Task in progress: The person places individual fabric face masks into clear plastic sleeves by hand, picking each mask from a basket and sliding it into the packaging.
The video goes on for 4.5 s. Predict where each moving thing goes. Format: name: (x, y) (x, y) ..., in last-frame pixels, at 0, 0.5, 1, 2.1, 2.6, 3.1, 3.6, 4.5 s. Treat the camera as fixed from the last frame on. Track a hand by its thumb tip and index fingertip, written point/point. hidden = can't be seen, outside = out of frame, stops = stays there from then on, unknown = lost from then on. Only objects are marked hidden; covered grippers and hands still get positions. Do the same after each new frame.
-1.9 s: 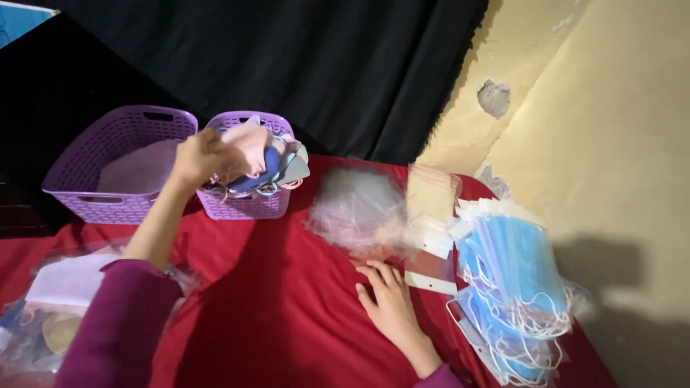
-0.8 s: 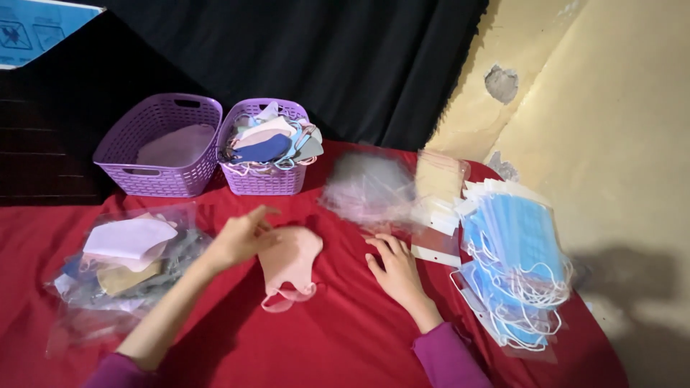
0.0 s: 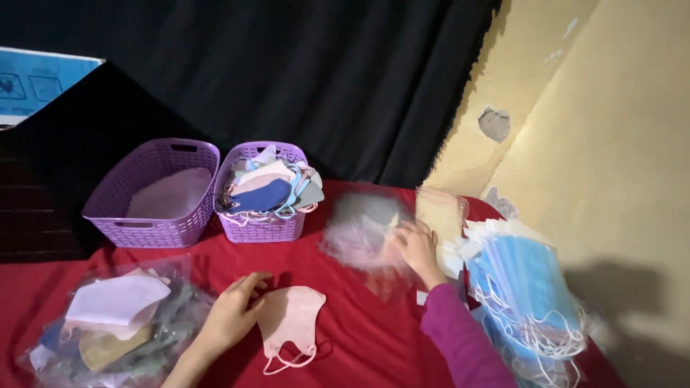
peach-pink fabric mask: (292, 318) (292, 318) (292, 318) (288, 325) (277, 371) outside outside (334, 323)
clear plastic sleeve: (386, 257) (387, 258) (292, 287) (261, 267) (244, 260) (253, 268) (260, 271) (281, 292)
left hand: (265, 300)/(271, 279) (281, 287)/(281, 274) (285, 287)/(286, 257) (249, 260)/(250, 249) (234, 256)/(236, 250) (242, 262)/(243, 250) (246, 265)/(248, 251) (294, 289)/(292, 259)
right hand: (394, 237)/(393, 231) (399, 245)/(397, 242) (317, 315)/(317, 285) (301, 319)/(307, 303) outside/(300, 379) (288, 381)/(275, 370) (297, 370)/(290, 361) (351, 308)/(357, 291)

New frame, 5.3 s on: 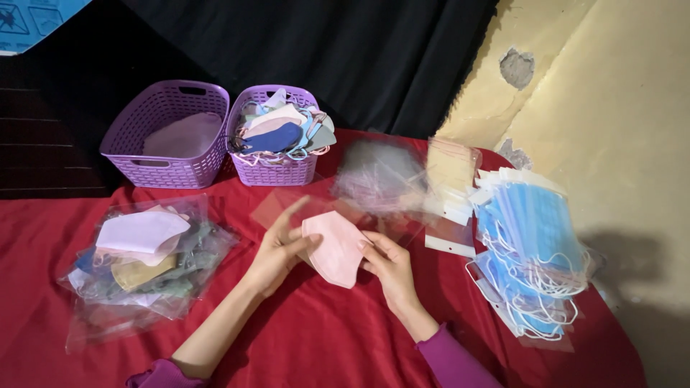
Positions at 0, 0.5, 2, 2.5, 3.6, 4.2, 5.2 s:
peach-pink fabric mask: (334, 247) (334, 244) (330, 232) (340, 245) (341, 270) (335, 252) (333, 268)
clear plastic sleeve: (313, 228) (319, 229) (321, 229) (339, 237) (340, 268) (334, 251) (339, 267)
left hand: (320, 237)/(308, 198) (318, 240)/(308, 205) (321, 238)/(322, 216) (281, 211)/(320, 219) (329, 261)/(347, 251) (316, 238)/(330, 226) (328, 262)/(345, 252)
right hand: (357, 244)/(358, 232) (355, 251)/(355, 243) (350, 253)/(348, 248) (356, 262)/(354, 261) (353, 281)/(348, 249) (376, 240)/(364, 224) (358, 259)/(355, 242)

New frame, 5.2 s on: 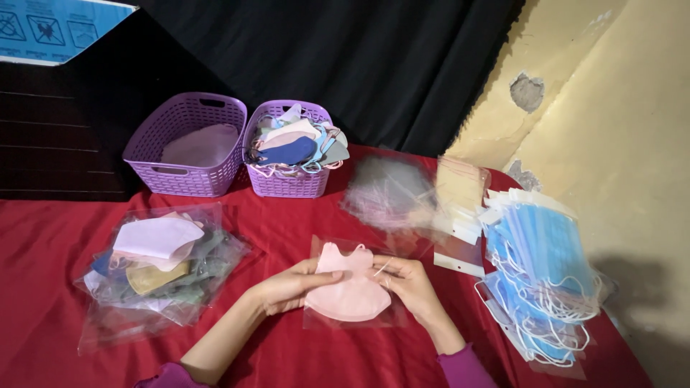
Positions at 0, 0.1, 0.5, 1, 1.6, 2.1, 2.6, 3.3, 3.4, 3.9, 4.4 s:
peach-pink fabric mask: (347, 285) (348, 282) (348, 272) (346, 275) (187, 239) (161, 234) stops
clear plastic sleeve: (354, 283) (354, 281) (355, 274) (354, 274) (194, 243) (176, 233) stops
navy blue fabric mask: (288, 152) (288, 152) (288, 152) (288, 152) (288, 152) (288, 152) (292, 151) (298, 149) (317, 163) (347, 267) (346, 268)
left hand: (341, 278)/(356, 269) (340, 274)/(353, 269) (340, 273)/(353, 265) (340, 270)/(352, 261) (186, 228)/(175, 201) (227, 176)/(225, 164) (323, 147)/(306, 149) (287, 149)/(297, 137) (309, 186)/(320, 170) (322, 280)/(337, 263) (324, 284)/(336, 265)
right hand: (369, 276)/(366, 258) (368, 274)/(365, 254) (378, 268)/(373, 253) (378, 265)/(370, 254) (380, 268)/(373, 256) (376, 274)/(371, 259) (378, 271)/(372, 257) (376, 270)/(370, 256) (374, 271)/(371, 247) (387, 263)/(384, 242) (420, 201)/(426, 186)

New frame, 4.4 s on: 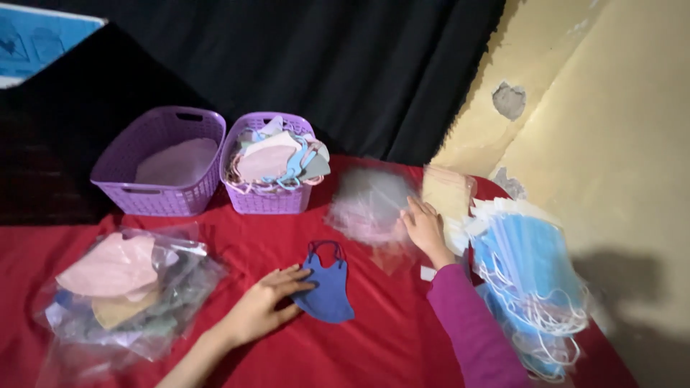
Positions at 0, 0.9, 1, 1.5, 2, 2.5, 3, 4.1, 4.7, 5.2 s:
navy blue fabric mask: (325, 290) (322, 292) (322, 292) (322, 292) (314, 286) (347, 271) (341, 275) (341, 268) (325, 280) (327, 284)
clear plastic sleeve: hidden (367, 235) (346, 244) (279, 265) (266, 257) (264, 252) (265, 253) (279, 269) (307, 274) (309, 277)
left hand: (302, 307)/(315, 286) (301, 278)/(307, 270) (302, 274)/(310, 272) (276, 262)/(284, 251) (263, 252)/(269, 242) (256, 244)/(261, 237) (259, 245)/(264, 237) (281, 261)/(285, 250) (304, 285)/(313, 266) (301, 292)/(310, 279)
right hand: (403, 213)/(409, 197) (368, 267)/(366, 266) (342, 281)/(340, 279) (351, 281)/(345, 268) (337, 306)/(331, 294) (361, 281)/(365, 262) (341, 303)/(347, 281) (360, 289)/(349, 279) (347, 296)/(341, 283) (338, 308)/(329, 290)

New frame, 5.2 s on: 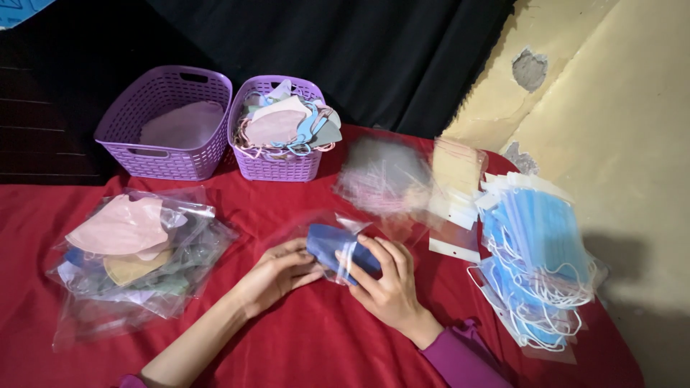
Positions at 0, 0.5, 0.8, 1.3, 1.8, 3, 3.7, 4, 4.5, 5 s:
navy blue fabric mask: (340, 250) (331, 246) (328, 245) (345, 248) (347, 245) (355, 243) (360, 245) (353, 256) (344, 245) (340, 254)
clear plastic sleeve: (319, 244) (307, 235) (304, 230) (314, 243) (320, 242) (336, 235) (349, 244) (352, 251) (342, 242) (343, 257)
left hand: (311, 258)/(321, 245) (300, 243)/(302, 229) (298, 241)/(302, 225) (317, 259)/(321, 233) (319, 263)/(309, 218) (255, 219)/(310, 217) (309, 266)/(322, 230) (318, 268)/(330, 241) (315, 255)/(319, 241) (315, 264)/(327, 256)
right hand: (350, 274)/(341, 256) (356, 267)/(366, 234) (345, 273)/(339, 263) (357, 264)/(350, 257) (360, 260)/(357, 250) (365, 256)/(365, 245) (372, 262)/(354, 252) (370, 272)/(347, 264) (362, 261)/(359, 256) (362, 262)/(359, 257)

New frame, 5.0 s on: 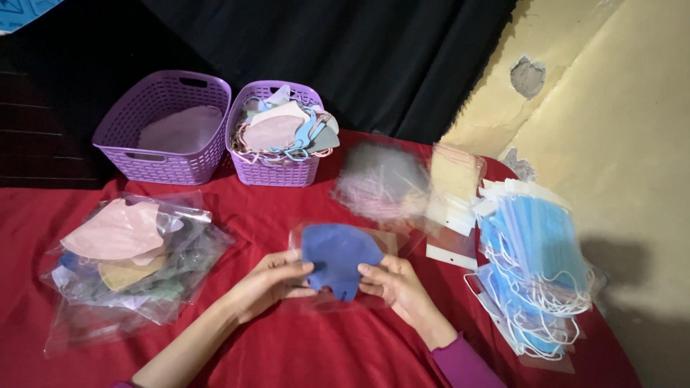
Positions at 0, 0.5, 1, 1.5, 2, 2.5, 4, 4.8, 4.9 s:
navy blue fabric mask: (339, 259) (328, 264) (328, 263) (299, 244) (128, 221) (158, 228) (133, 228) stops
clear plastic sleeve: (341, 262) (338, 265) (342, 266) (312, 244) (141, 222) (165, 228) (145, 231) stops
pale pink fabric mask: (273, 133) (273, 133) (273, 133) (273, 133) (273, 133) (273, 133) (310, 204) (306, 251) (306, 251)
left hand: (312, 269)/(325, 261) (316, 270)/(323, 267) (316, 271)/(324, 264) (296, 251)/(291, 249) (104, 206)/(83, 167) (136, 237)/(150, 203) (301, 195)/(300, 173) (287, 231)/(291, 216) (290, 229)/(291, 217)
right hand: (360, 268)/(357, 262) (357, 276)/(353, 276) (354, 278)/(354, 287) (368, 257)/(360, 254) (385, 256)/(379, 246) (386, 254)/(379, 244) (381, 255)/(379, 241) (411, 193)/(421, 176) (408, 195)/(407, 187)

